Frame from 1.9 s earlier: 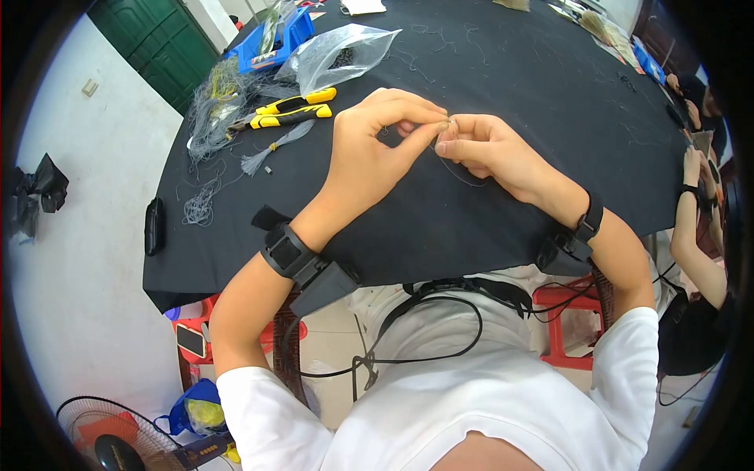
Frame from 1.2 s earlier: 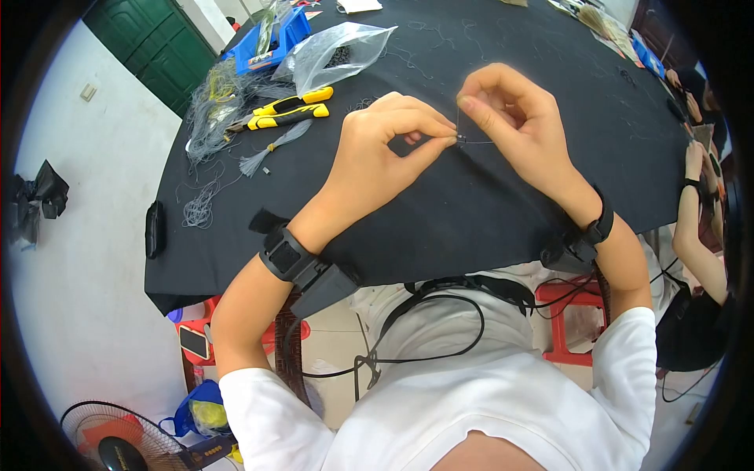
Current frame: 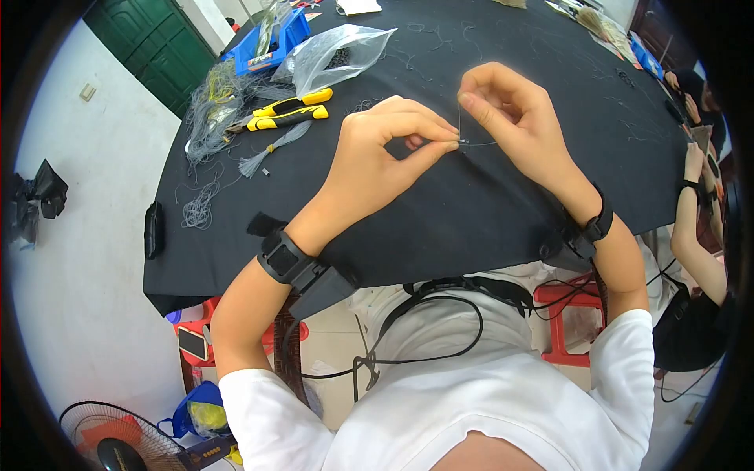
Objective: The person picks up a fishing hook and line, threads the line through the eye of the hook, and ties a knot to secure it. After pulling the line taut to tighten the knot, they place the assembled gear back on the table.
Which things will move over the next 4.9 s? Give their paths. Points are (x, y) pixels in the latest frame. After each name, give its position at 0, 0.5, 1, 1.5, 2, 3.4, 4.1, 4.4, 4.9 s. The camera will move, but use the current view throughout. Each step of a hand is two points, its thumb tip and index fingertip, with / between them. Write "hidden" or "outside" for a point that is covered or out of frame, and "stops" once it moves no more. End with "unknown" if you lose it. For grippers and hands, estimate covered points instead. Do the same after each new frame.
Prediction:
gray fishing line: (474, 144) (455, 161) (445, 128) (434, 127) (432, 131) (462, 136) (470, 147) (460, 153) (430, 155)
small metal fishing hook: (462, 141) (447, 119) (440, 115) (429, 107) (430, 112) (451, 136) (462, 143) (460, 139) (444, 115)
left hand: (442, 147)/(452, 135) (431, 126)/(437, 117) (429, 122)/(432, 110) (425, 119)/(424, 107) (426, 121)/(426, 110) (437, 138)/(443, 129) (442, 148)/(453, 137) (444, 142)/(450, 132) (429, 123)/(432, 107)
right hand: (463, 101)/(463, 97) (438, 140)/(436, 142) (433, 151)/(436, 155) (453, 114)/(437, 108) (449, 117)/(435, 116) (462, 107)/(457, 106) (458, 117)/(453, 127) (454, 130)/(449, 141) (438, 153)/(437, 162)

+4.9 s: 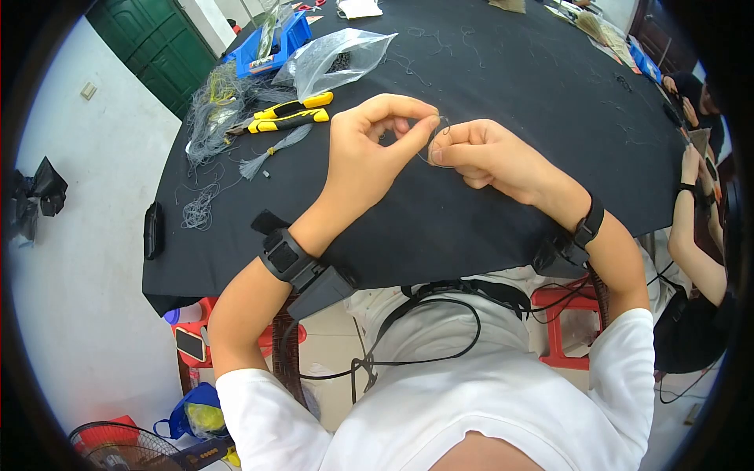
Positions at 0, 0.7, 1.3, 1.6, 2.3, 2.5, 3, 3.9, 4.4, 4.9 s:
gray fishing line: (429, 158) (429, 116) (434, 132) (426, 133) (371, 117) (360, 129) (364, 124) (437, 117) (440, 127) (443, 129)
small metal fishing hook: (443, 119) (419, 103) (438, 142) (434, 148) (433, 172) (432, 193) (439, 165) (449, 121) (444, 127) (445, 129)
left hand: (428, 127)/(431, 111) (410, 107)/(410, 95) (424, 132)/(417, 123) (415, 125)/(404, 118) (300, 72)/(291, 72) (276, 72)/(268, 73) (277, 73)/(273, 71) (421, 125)/(425, 105) (430, 133)/(433, 114) (433, 136)/(437, 116)
right hand: (437, 156)/(436, 165) (445, 131)/(437, 120) (440, 141)/(443, 149) (440, 154)/(440, 162) (437, 178)/(449, 182) (437, 195)/(449, 198) (449, 151)/(460, 160) (455, 129)/(446, 119) (454, 131)/(450, 128) (458, 134)/(450, 130)

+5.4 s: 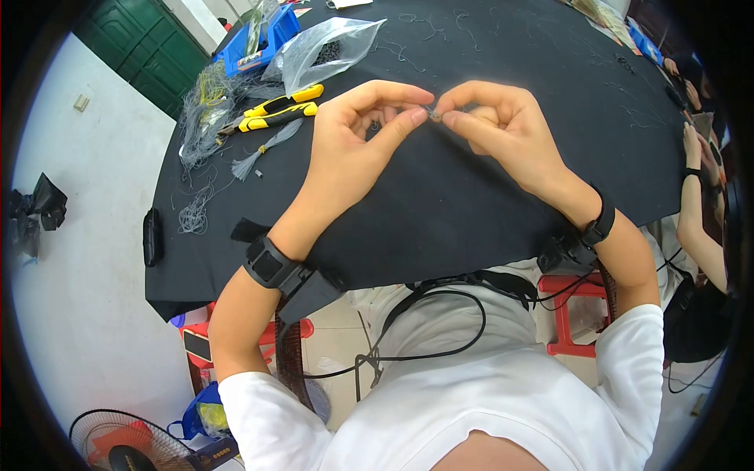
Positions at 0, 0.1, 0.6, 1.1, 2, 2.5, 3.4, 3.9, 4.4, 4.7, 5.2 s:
gray fishing line: (430, 111) (427, 110) (418, 106) (446, 101) (437, 124) (436, 119) (432, 112) (415, 75) (646, 143) (696, 96) (612, 19)
small metal fishing hook: (435, 114) (432, 115) (424, 110) (428, 106) (439, 124) (437, 121) (443, 117) (473, 81) hidden hidden hidden
left hand: (419, 117)/(423, 96) (417, 115)/(420, 94) (405, 107)/(409, 86) (409, 115)/(413, 90) (420, 128)/(429, 103) (423, 126)/(431, 109) (419, 117)/(422, 100) (366, 82)/(365, 68) (439, 155)/(443, 153) (445, 161)/(447, 164) (429, 152)/(434, 156)
right hand: (449, 119)/(439, 118) (450, 118)/(436, 118) (454, 120)/(431, 113) (472, 99)/(450, 83) (447, 125)/(441, 126) (449, 118)/(440, 126) (448, 127)/(447, 129) (477, 94)/(479, 95) (630, 65)/(625, 63) (673, 54)/(671, 53) (616, 13)/(611, 7)

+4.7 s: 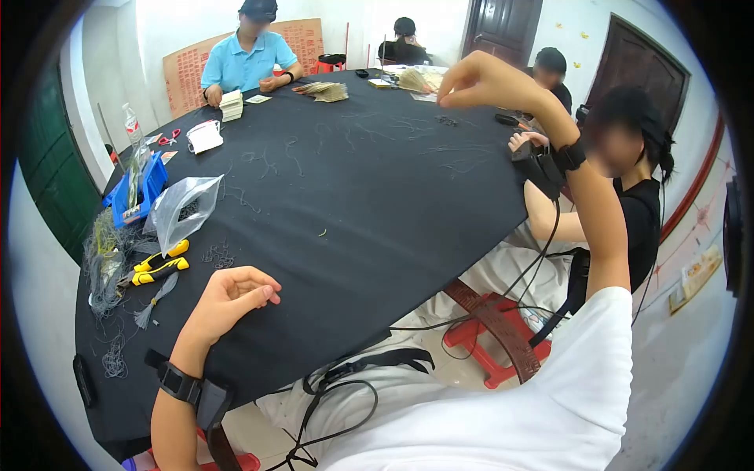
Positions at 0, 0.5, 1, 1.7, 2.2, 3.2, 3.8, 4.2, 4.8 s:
gray fishing line: (454, 135) (396, 104) (371, 92) (331, 113) (331, 113) hidden hidden hidden hidden
gray fishing line: hidden hidden hidden hidden hidden (453, 190) (286, 258) (226, 367) (226, 374)
left hand: (272, 289)/(277, 289) (264, 284)/(270, 285) (255, 280)/(265, 281) (252, 274)/(262, 278) (252, 280)/(265, 283) (264, 280)/(274, 286) (225, 253)/(251, 255) (227, 246)/(260, 255) (241, 260)/(256, 268)
right hand: (447, 104)/(447, 104) (417, 85)/(414, 81) (379, 68)/(378, 66) (297, 68)/(296, 65) (366, 99)/(364, 98) (459, 175)/(457, 171) (267, 207)/(270, 208) (251, 245)/(248, 251) (256, 246)/(251, 245)

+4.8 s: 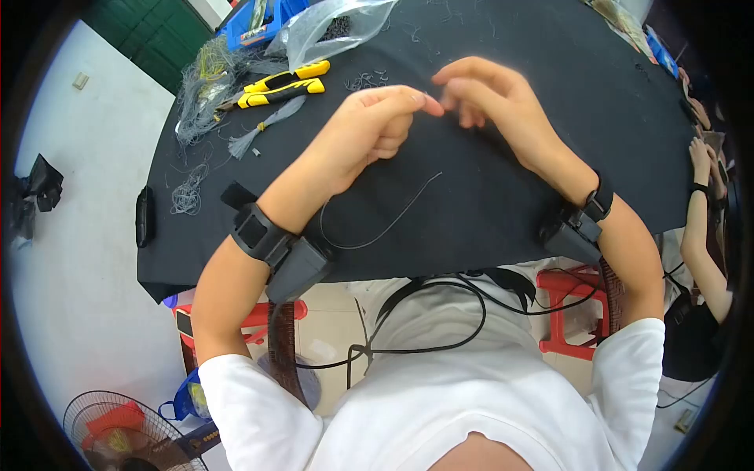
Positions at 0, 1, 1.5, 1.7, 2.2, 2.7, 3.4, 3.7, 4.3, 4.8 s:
gray fishing line: (336, 244) (345, 92) (346, 145) (346, 145) (347, 146) (373, 131) (429, 99) (427, 95) (305, 131) (306, 131)
small metal fishing hook: hidden hidden hidden (374, 91) (367, 77) (404, 84) (427, 102) (431, 109) (430, 104) (432, 111)
left hand: (421, 96)/(435, 115) (320, 57)/(307, 70) (367, 104)/(369, 90) (366, 94)/(364, 86) (364, 80)/(371, 60) (399, 87)/(407, 80) (419, 100)/(423, 82) (422, 111)/(426, 91) (423, 110)/(426, 94) (421, 113)/(424, 84)
right hand: (451, 86)/(435, 84) (447, 110)/(434, 102) (446, 115)/(434, 104) (445, 115)/(433, 104) (444, 116)/(432, 105) (445, 109)/(431, 99) (450, 103)/(435, 97) (452, 103)/(438, 90) (449, 107)/(439, 100) (445, 112)/(437, 108)

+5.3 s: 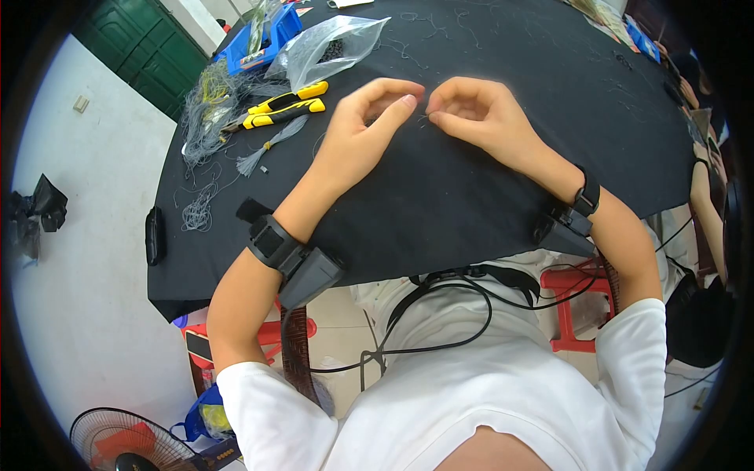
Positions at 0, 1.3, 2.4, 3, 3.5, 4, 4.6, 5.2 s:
gray fishing line: (317, 141) (427, 112) (328, 143) (442, 100) (480, 94) (471, 75) (493, 91) (446, 125)
small metal fishing hook: (423, 119) (433, 112) (451, 122) (450, 133) (454, 166) (434, 143) (432, 125) (438, 116)
left hand: (409, 101)/(419, 89) (418, 116)/(421, 116) (433, 125)/(435, 118) (434, 132)/(437, 127) (443, 162)/(442, 160) (419, 147)/(420, 143) (411, 126)/(415, 121) (418, 122)/(422, 111)
right hand: (435, 118)/(430, 116) (443, 113)/(431, 103) (427, 142)/(408, 131) (473, 64)/(452, 60) (527, 36)/(536, 24) (537, 29)/(528, 26) (541, 30)/(532, 23) (453, 111)/(443, 95)

